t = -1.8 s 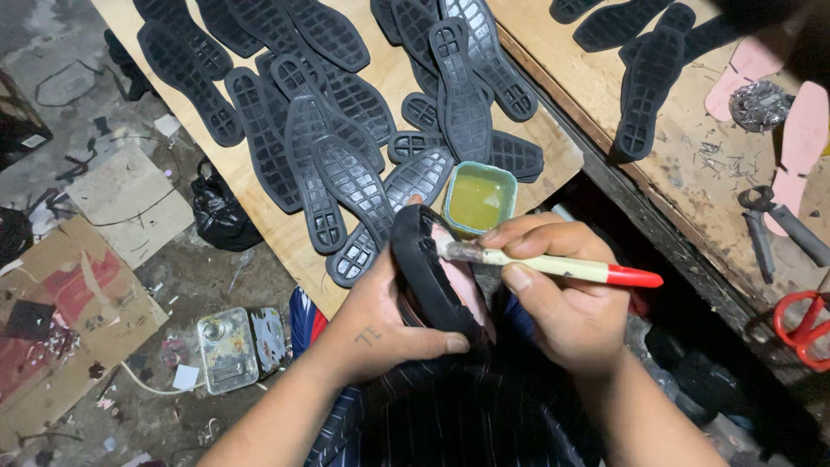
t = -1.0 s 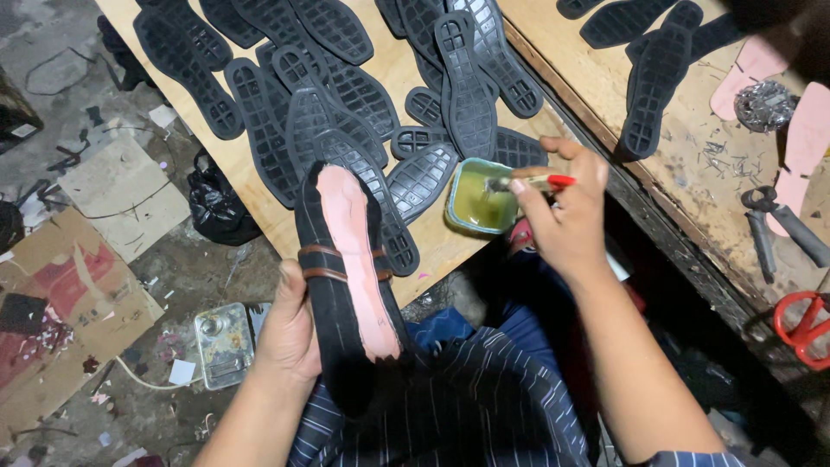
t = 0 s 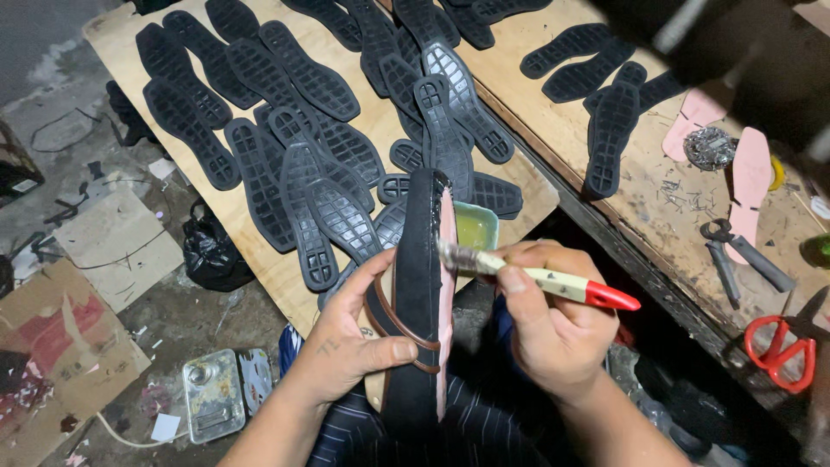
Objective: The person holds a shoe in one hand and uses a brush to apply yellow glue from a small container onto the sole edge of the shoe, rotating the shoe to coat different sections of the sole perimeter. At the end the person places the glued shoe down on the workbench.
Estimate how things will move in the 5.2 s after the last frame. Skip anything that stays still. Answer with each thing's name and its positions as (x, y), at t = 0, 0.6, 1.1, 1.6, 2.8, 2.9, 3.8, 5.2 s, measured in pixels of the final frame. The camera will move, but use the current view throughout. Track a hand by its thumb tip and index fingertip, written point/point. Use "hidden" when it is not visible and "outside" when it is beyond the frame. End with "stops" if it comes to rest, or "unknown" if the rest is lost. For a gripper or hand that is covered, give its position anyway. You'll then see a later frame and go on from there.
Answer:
cream brush with red tip: (538, 278) (566, 238) (555, 252) (546, 263) (544, 269) (544, 271) (548, 279) (533, 295)
left hand: (410, 344)/(408, 256) (420, 358)/(416, 259) (421, 354)/(415, 260) (419, 349)/(409, 253) (424, 345)/(413, 254) (424, 344)/(412, 255) (423, 332)/(416, 258) (419, 314)/(422, 262)
right hand: (511, 274)/(521, 253) (541, 244)/(552, 223) (528, 258)/(535, 242) (521, 269)/(527, 247) (519, 274)/(526, 251) (519, 275)/(525, 254) (523, 284)/(532, 263) (508, 301)/(515, 281)

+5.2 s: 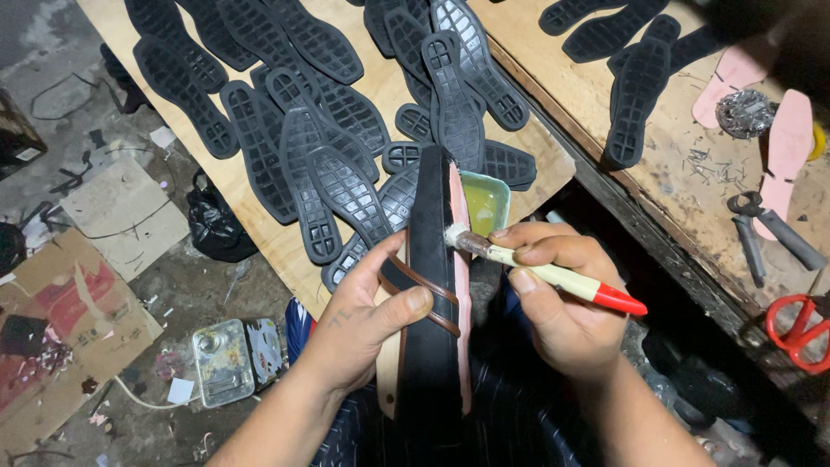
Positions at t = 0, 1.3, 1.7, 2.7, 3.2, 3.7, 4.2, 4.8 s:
black sandal with pink underside and brown straps: (431, 283) (429, 282) (426, 277) (401, 269) (367, 264) (410, 267) (419, 268) (412, 257)
cream brush with red tip: (546, 272) (543, 289) (541, 301) (533, 191) (521, 194) (582, 252) (540, 266) (536, 285)
left hand: (424, 291)/(428, 236) (421, 289)/(422, 231) (420, 284)/(418, 224) (363, 290)/(388, 228) (308, 283)/(361, 234) (369, 276)/(404, 231) (380, 277)/(409, 233) (404, 293)/(381, 225)
right hand: (520, 278)/(527, 258) (515, 293)/(524, 276) (516, 305)/(523, 287) (520, 202)/(524, 186) (510, 205)/(516, 191) (586, 264)/(575, 246) (518, 271)/(523, 256) (511, 290)/(516, 271)

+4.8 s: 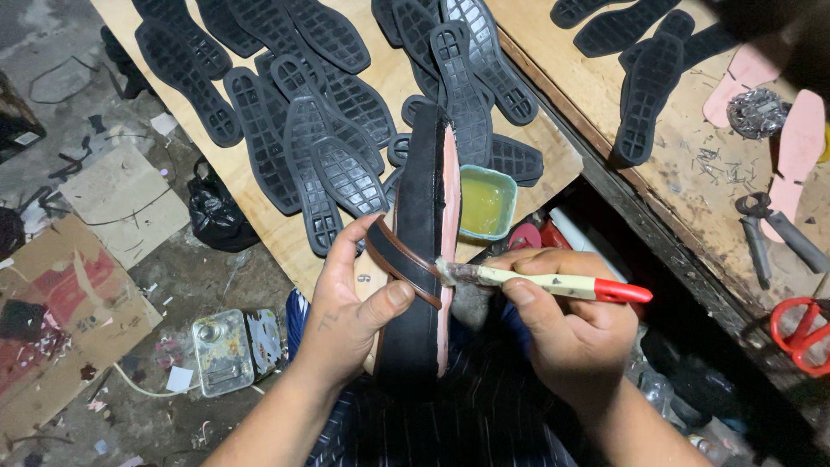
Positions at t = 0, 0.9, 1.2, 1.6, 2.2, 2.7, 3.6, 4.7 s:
black sandal with pink underside and brown straps: (418, 252) (425, 268) (420, 267) (422, 266) (422, 265) (422, 265) (417, 258) (416, 253)
cream brush with red tip: (545, 283) (536, 295) (523, 320) (533, 296) (540, 300) (533, 290) (506, 338) (538, 311)
left hand: (410, 287)/(386, 218) (403, 267)/(414, 237) (396, 262)/(409, 240) (401, 265)/(411, 240) (402, 260)/(413, 239) (404, 264)/(414, 239) (397, 250)/(411, 232) (408, 262)/(394, 223)
right hand: (519, 286)/(525, 268) (503, 297)/(520, 277) (490, 325)/(506, 302) (503, 299)/(515, 284) (509, 301)/(520, 284) (505, 294)/(519, 276) (491, 325)/(482, 297) (497, 313)/(514, 297)

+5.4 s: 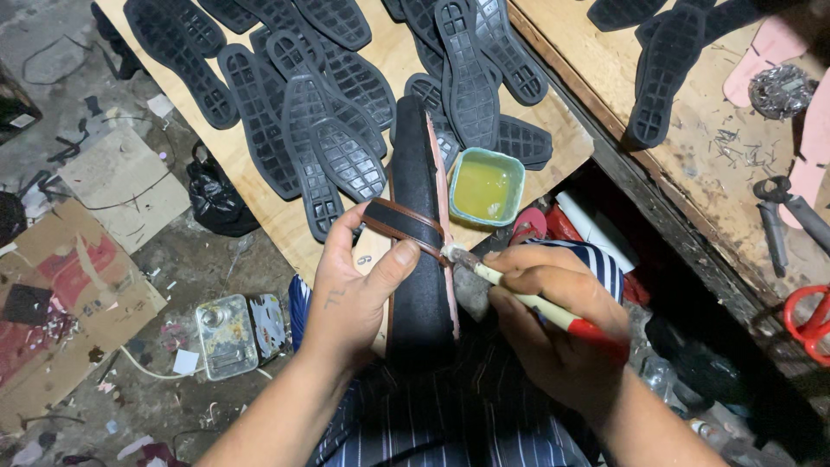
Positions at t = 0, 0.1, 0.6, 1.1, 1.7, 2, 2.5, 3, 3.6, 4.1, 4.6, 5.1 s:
black sandal with pink underside and brown straps: (418, 236) (419, 237) (418, 240) (422, 246) (420, 240) (424, 230) (426, 224) (426, 226) (435, 219) (426, 211) (431, 208) (440, 214)
cream brush with red tip: (534, 301) (530, 307) (504, 325) (569, 250) (545, 258) (532, 314) (559, 313) (532, 327) (561, 314) (543, 329) (565, 319) (563, 312)
left hand: (410, 247)/(388, 206) (408, 245)/(391, 208) (399, 237)/(392, 212) (395, 249)/(405, 213) (401, 241)/(404, 216) (401, 229)/(401, 203) (412, 235)/(403, 196) (411, 232)/(405, 199) (420, 232)/(415, 187) (414, 225)/(405, 182) (413, 222)/(411, 175) (434, 236)/(417, 183)
right hand: (495, 293)/(518, 277) (492, 298)/(509, 284) (479, 307)/(474, 291) (537, 252)/(554, 238) (523, 269)/(523, 251) (500, 301)/(512, 287) (522, 314)/(526, 297) (496, 314)/(506, 297) (525, 308)/(535, 291) (506, 323)/(513, 302) (527, 321)/(535, 307) (523, 304)/(540, 289)

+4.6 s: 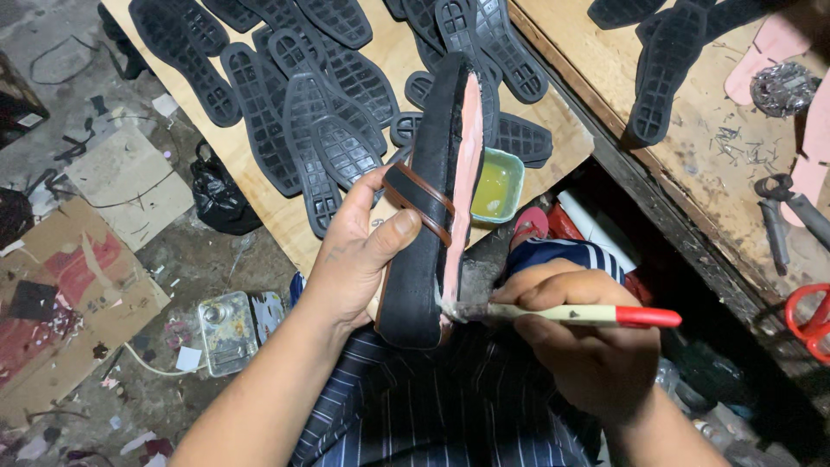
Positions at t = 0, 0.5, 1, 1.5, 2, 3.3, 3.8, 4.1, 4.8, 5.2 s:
cream brush with red tip: (562, 314) (559, 307) (541, 315) (540, 315) (554, 281) (555, 309) (551, 316) (563, 316) (547, 303) (547, 311)
left hand: (411, 217)/(409, 172) (431, 231)/(416, 179) (428, 227)/(403, 175) (423, 226)/(402, 174) (419, 220)/(409, 178) (420, 209)/(414, 177) (406, 195)/(409, 177) (405, 193)/(412, 181) (406, 194)/(417, 184) (398, 189)/(414, 186)
right hand: (524, 316)/(532, 302) (520, 299)/(536, 283) (501, 303)/(522, 284) (502, 303)/(524, 288) (523, 287)/(533, 269) (517, 304)/(532, 289) (516, 310)/(528, 301) (524, 303)/(537, 295) (512, 299)/(525, 286) (511, 307)/(524, 293)

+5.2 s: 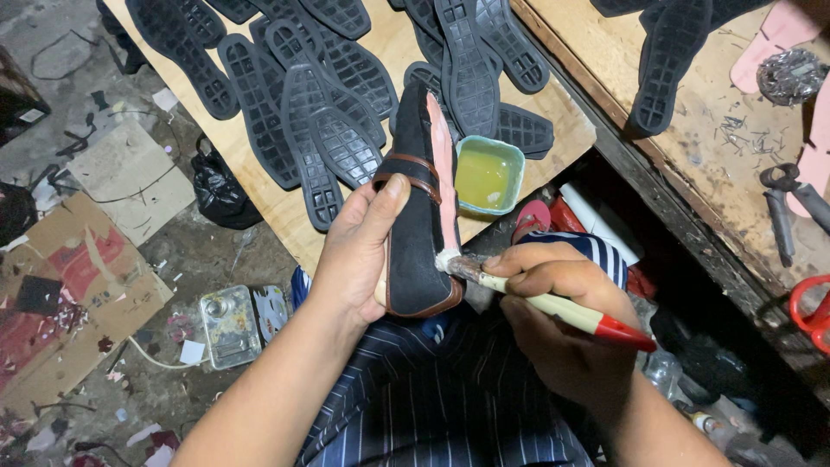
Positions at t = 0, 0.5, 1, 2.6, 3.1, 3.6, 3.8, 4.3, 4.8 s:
black sandal with pink underside and brown straps: (419, 201) (420, 205) (426, 207) (393, 225) (360, 233) (361, 227) (347, 230) (212, 217) (186, 196)
cream brush with red tip: (546, 302) (553, 308) (548, 287) (723, 305) (703, 273) (686, 246) (680, 236) (509, 174) (519, 173)
left hand: (396, 181)/(413, 178) (394, 178)/(422, 180) (398, 182)/(420, 189) (330, 206)/(405, 166) (308, 226)/(365, 217) (305, 223)/(366, 209) (282, 238)/(351, 191) (163, 257)/(228, 232) (56, 339)/(169, 209)
right hand: (510, 298)/(523, 284) (515, 303)/(530, 293) (514, 288)/(531, 274) (711, 344)/(683, 319) unknown

